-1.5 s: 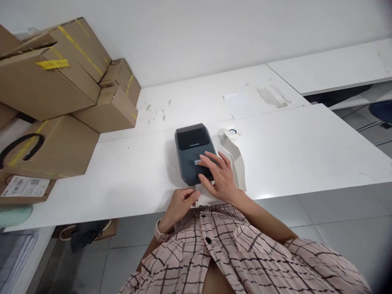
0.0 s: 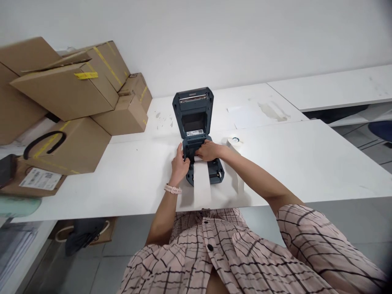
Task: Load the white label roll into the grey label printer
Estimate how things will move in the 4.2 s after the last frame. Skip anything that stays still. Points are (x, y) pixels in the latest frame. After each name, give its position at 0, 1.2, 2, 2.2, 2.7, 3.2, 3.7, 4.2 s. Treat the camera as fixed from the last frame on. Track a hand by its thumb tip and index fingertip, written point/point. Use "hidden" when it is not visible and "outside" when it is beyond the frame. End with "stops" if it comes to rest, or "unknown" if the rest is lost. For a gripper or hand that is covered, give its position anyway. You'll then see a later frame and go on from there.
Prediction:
large white label roll: (235, 143) (235, 143) (201, 149) (200, 154) stops
small paper roll with black core: (200, 158) (257, 157) stops
right hand: (200, 158)/(198, 160) (263, 151)/(259, 136) (208, 157)/(200, 144) (202, 163)/(195, 151) (200, 171)/(193, 161) (200, 183)/(194, 171) (221, 123)/(218, 109) (227, 138)/(215, 132)

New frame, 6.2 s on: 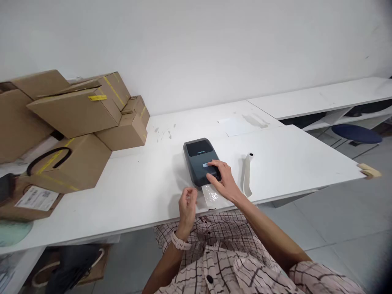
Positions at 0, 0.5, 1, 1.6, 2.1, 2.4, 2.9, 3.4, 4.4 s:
grey label printer: (202, 162) (202, 162) (204, 164) (203, 155) (201, 149) (199, 154) stops
large white label roll: (199, 157) (199, 157) (199, 157) (199, 157) (199, 157) (199, 158) (229, 135) (228, 145) (228, 145)
small paper roll with black core: (249, 157) (249, 157) (249, 157) (249, 157) (249, 157) (249, 157) (249, 157) (249, 157) (199, 163)
left hand: (195, 189)/(197, 192) (192, 179)/(185, 170) (193, 181)/(186, 172) (182, 145)/(181, 139) (192, 163)/(184, 158) (190, 165)/(188, 160) (190, 165)/(190, 160) (189, 165)/(189, 159) (192, 164)/(187, 159)
right hand: (207, 176)/(207, 166) (230, 168)/(224, 160) (232, 173)/(225, 163) (218, 134)/(216, 121) (201, 121)/(204, 105) (199, 166)/(189, 156) (232, 145)/(220, 129) (239, 148)/(231, 138) (202, 164)/(195, 162)

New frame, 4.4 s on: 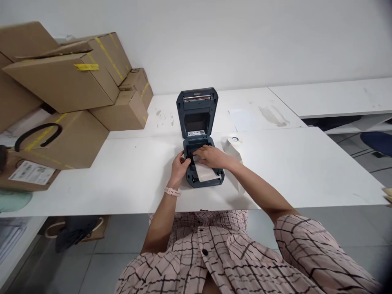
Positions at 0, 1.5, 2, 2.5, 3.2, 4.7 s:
grey label printer: (200, 150) (200, 150) (203, 158) (203, 157) (205, 150) (205, 150)
left hand: (190, 159)/(186, 151) (188, 169)/(188, 161) (184, 164)/(178, 155) (198, 166)/(183, 154) (210, 194)/(204, 204) (189, 159)/(184, 148)
right hand: (201, 161)/(193, 157) (221, 89)/(219, 81) (220, 160)/(217, 148) (215, 166)/(221, 151) (211, 172)/(209, 160) (202, 150)/(196, 151)

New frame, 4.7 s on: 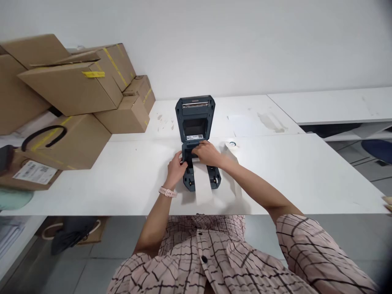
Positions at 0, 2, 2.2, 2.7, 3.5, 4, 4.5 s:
large white label roll: (232, 148) (231, 145) (204, 148) (196, 158) stops
small paper roll with black core: (198, 159) hidden hidden (253, 165) stops
left hand: (187, 163)/(182, 152) (187, 162)/(177, 150) (187, 162)/(177, 150) (187, 162)/(177, 150) (186, 161)/(180, 153) (186, 161)/(180, 153) (196, 176)/(184, 164)
right hand: (200, 155)/(195, 155) (227, 146)/(224, 140) (209, 158)/(202, 145) (196, 165)/(191, 153) (196, 190)/(192, 177) (195, 194)/(193, 178) (212, 156)/(210, 142)

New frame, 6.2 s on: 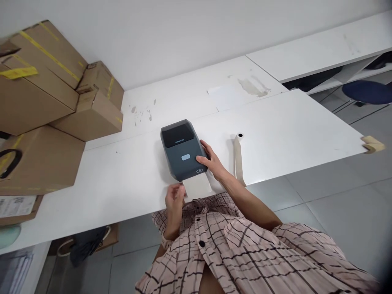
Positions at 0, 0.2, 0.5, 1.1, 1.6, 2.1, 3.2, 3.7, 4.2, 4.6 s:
grey label printer: (183, 150) (183, 150) (183, 150) (183, 150) (184, 151) (178, 142) stops
large white label roll: (180, 144) (180, 144) (180, 144) (180, 144) (180, 144) (180, 144) (181, 141) (215, 124) (214, 127) (214, 127)
small paper roll with black core: (239, 138) (239, 138) (239, 138) (239, 138) (239, 138) (239, 138) (239, 138) (239, 138) (239, 138) (209, 135)
left hand: (182, 182)/(182, 182) (195, 185)/(195, 194) (174, 182)/(178, 193) (165, 170)/(163, 157) (169, 174)/(164, 162) (161, 147)/(153, 136) (170, 155)/(170, 149) stops
right hand: (196, 156)/(199, 139) (196, 156)/(201, 139) (189, 170)/(182, 153) (207, 163)/(205, 142) (209, 158)/(208, 145) (187, 119)/(189, 99) (190, 154)/(170, 137) (216, 132)/(211, 119) (246, 139)/(238, 128) (211, 142)/(200, 138)

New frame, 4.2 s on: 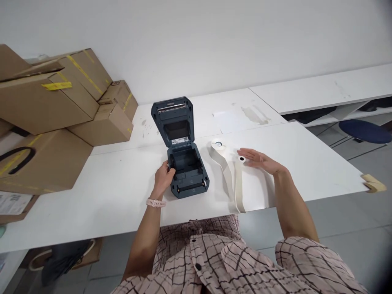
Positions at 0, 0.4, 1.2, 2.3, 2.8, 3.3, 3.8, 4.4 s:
grey label printer: (184, 157) (184, 157) (184, 157) (184, 157) (184, 157) (185, 155) (187, 166) (186, 167)
small paper roll with black core: (240, 161) (213, 155) (183, 165) (185, 164) (185, 164) (185, 164) hidden hidden
left hand: (172, 170)/(173, 162) (173, 169)/(173, 162) (175, 168)/(173, 161) (179, 165)/(173, 158) (179, 165)/(174, 159) unknown
right hand: (247, 162)/(240, 151) (214, 163)/(204, 157) (190, 182)/(184, 182) (189, 189)/(181, 186) (191, 186)/(183, 179) (191, 98)/(181, 101) (197, 174)/(205, 158) (198, 174)/(203, 160)

